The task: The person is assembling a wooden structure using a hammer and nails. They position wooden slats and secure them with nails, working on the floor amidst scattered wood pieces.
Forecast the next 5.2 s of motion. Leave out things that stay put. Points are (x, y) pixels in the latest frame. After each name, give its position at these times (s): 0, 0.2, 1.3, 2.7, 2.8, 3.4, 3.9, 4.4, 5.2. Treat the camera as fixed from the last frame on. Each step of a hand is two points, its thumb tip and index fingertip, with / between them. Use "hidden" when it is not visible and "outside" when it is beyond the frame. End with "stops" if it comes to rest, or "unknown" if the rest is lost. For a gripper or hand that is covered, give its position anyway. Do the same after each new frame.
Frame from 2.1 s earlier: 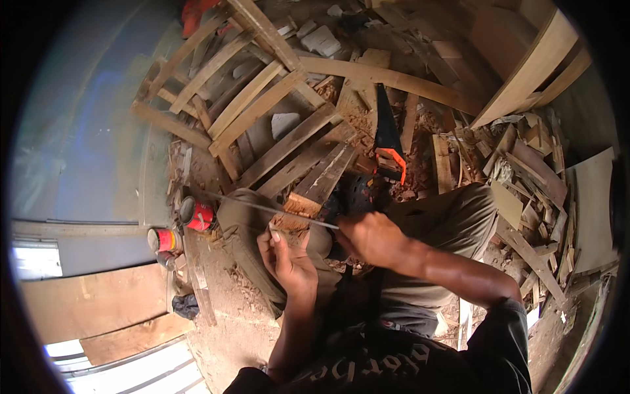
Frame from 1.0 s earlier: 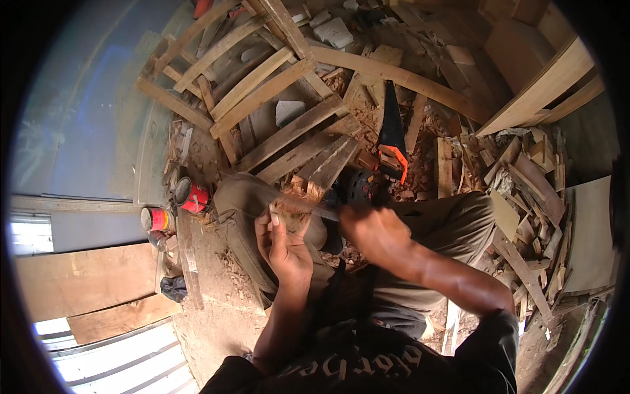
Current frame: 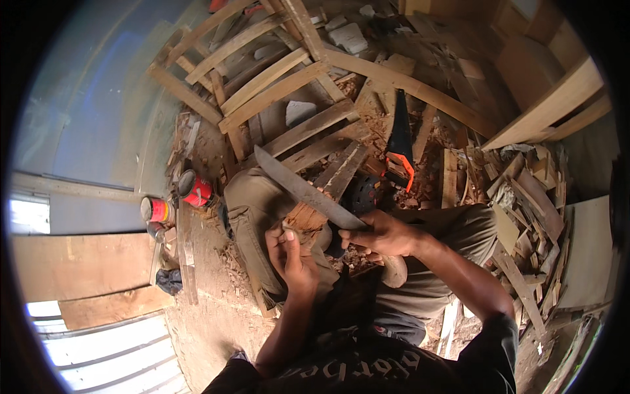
machete with curved wooden handle: (330, 209) (315, 196) (315, 147) (351, 163) (366, 154) (296, 145) (380, 154) (322, 190) (312, 193)
dark wooden beam with notched ends: (333, 179) (326, 180) (323, 173) (320, 174) (326, 170) (317, 186) (308, 172) (301, 171) (300, 173)
left hand: (286, 232)/(285, 226) (285, 226)/(280, 218) (294, 203)/(288, 185) (295, 195)/(295, 188) (299, 199)/(295, 190) (295, 198)/(308, 192) (267, 192)/(277, 184) (251, 187)/(253, 188) (242, 198)/(264, 201)
right hand: (344, 234)/(357, 240) (343, 228)/(351, 222) (322, 188)/(336, 181) (346, 199)/(356, 204) (349, 189)/(358, 189) (314, 178)/(328, 171) (388, 189)/(388, 195) (348, 224)/(351, 221) (327, 201)/(340, 215)

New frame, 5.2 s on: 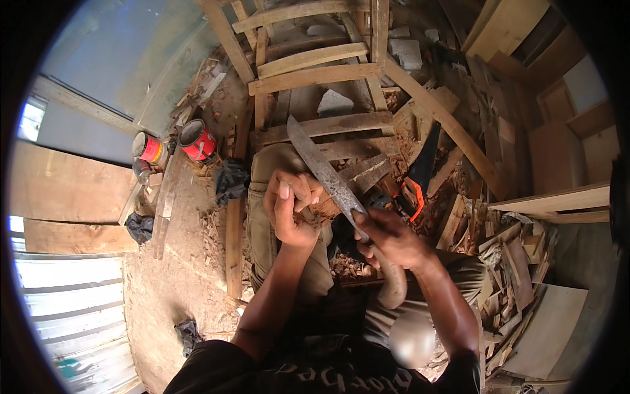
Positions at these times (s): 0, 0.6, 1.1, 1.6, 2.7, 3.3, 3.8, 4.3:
machete with curved wooden handle: (345, 199) (347, 196) (397, 206) (383, 213) (391, 198) (430, 154) (428, 219) (441, 209)
dark wooden beam with notched ends: (354, 180) (361, 181) (346, 185) (345, 184) (350, 138) (409, 122) (387, 105) (398, 111)
left hand: (280, 184)/(301, 195) (278, 188)/(299, 198) (285, 172)/(287, 162) (284, 181)/(300, 161) (280, 90)/(297, 83) (419, 84)/(396, 59) (379, 44)/(362, 35) (401, 78)/(383, 47)
right hand: (360, 214)/(364, 231) (358, 224)/(367, 229) (382, 213)/(374, 219) (374, 219)/(370, 217) (381, 217)/(377, 215) (423, 177)/(413, 184) (423, 216)/(417, 220) (417, 226)/(414, 221)

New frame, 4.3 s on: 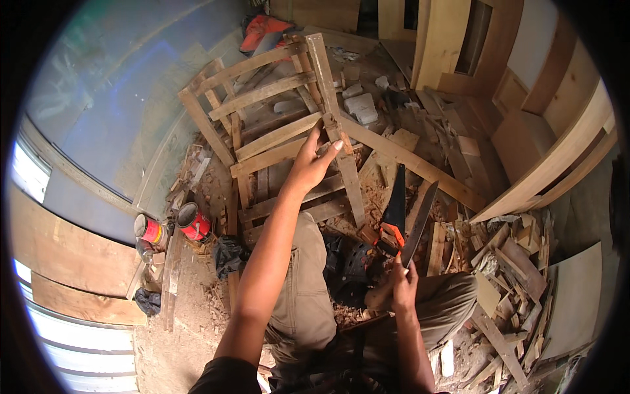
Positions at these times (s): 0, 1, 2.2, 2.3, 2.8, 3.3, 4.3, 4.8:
dark wooden beam with notched ends: (346, 167) (337, 182) (299, 201) (298, 204) (306, 200) (304, 190) (310, 192) (311, 194)
hand saw with orange handle: (395, 212) (395, 212) (395, 212) (395, 212) (396, 209) (397, 170) (365, 188) (363, 184)
left hand: (340, 141)/(324, 118) (333, 168)/(322, 155) (356, 176)/(354, 172) (354, 191)/(353, 184) (343, 205)/(342, 183) (348, 184)/(338, 169) (336, 170)/(335, 177) (336, 173)/(335, 179)
right hand: (395, 260)/(392, 257) (390, 250)/(397, 238) (375, 255)/(386, 240) (378, 257)/(388, 241) (381, 257)/(388, 245) (404, 217)/(402, 228) (387, 236)/(387, 240) (387, 233)/(386, 234)

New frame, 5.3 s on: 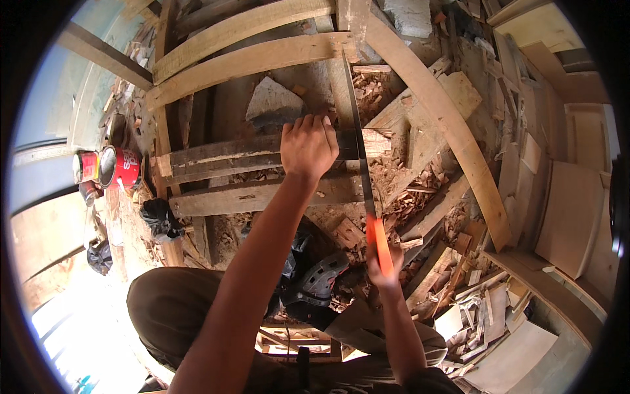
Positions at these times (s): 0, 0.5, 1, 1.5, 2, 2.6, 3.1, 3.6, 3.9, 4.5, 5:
dark wooden beam with notched ends: (268, 153) (270, 152) (269, 152) (269, 152) (269, 152) (267, 153) (269, 147) (283, 150) (283, 150) (284, 152) (284, 156)
hand saw with orange handle: (365, 177) (365, 163) (360, 146) (365, 145) (365, 142) (366, 188) (361, 154) (385, 185) (379, 166) (379, 197) (384, 213)
left hand: (324, 121)/(321, 127) (326, 122)/(323, 127) (325, 119)/(322, 126) (327, 122)/(323, 127) (328, 121)/(322, 125) (324, 120)/(320, 126) (324, 117)/(318, 124) (348, 123)/(339, 126) (346, 124)/(336, 126) (343, 129)/(334, 129) (345, 132)/(335, 131)
right hand: (371, 251)/(373, 256) (369, 241)/(367, 239) (375, 213)/(373, 211) (387, 232)/(377, 227) (389, 215)/(378, 217) (385, 261)/(380, 255) (371, 228)/(365, 226) (395, 255)/(390, 247) (392, 235)/(387, 233) (391, 268)/(386, 264) (400, 288)/(393, 283)

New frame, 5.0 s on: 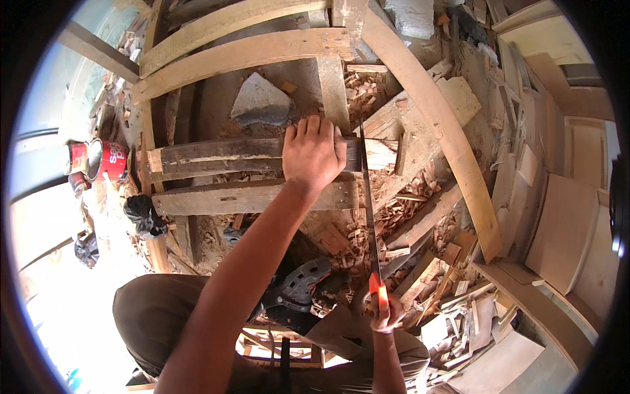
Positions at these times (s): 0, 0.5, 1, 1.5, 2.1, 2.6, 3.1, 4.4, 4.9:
hand saw with orange handle: (371, 222) (372, 205) (357, 229) (369, 185) (371, 183) (375, 193) (383, 150) (370, 188) (370, 228)
right hand: (384, 299)/(376, 292) (383, 284)/(374, 275) (366, 302)/(365, 296) (378, 263)/(372, 258) (385, 264)/(372, 264) (390, 274)/(377, 270) (390, 250)/(382, 250) (383, 269)/(373, 266) (377, 279)/(373, 271)

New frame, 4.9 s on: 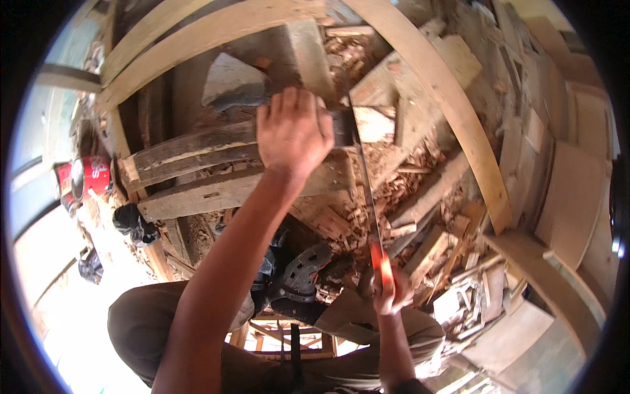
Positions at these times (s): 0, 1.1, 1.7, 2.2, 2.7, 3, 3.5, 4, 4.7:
hand saw with orange handle: (369, 202) (355, 181) (350, 134) (366, 164) (375, 193) (370, 181) (369, 177) (359, 126) (359, 151)
right hand: (383, 259)/(378, 249) (382, 265)/(376, 251) (375, 217)/(369, 213) (390, 255)/(381, 253) (388, 265)/(384, 255) (386, 262)/(380, 254) (392, 263)/(383, 257) (387, 221)/(374, 221) (390, 250)/(379, 245)

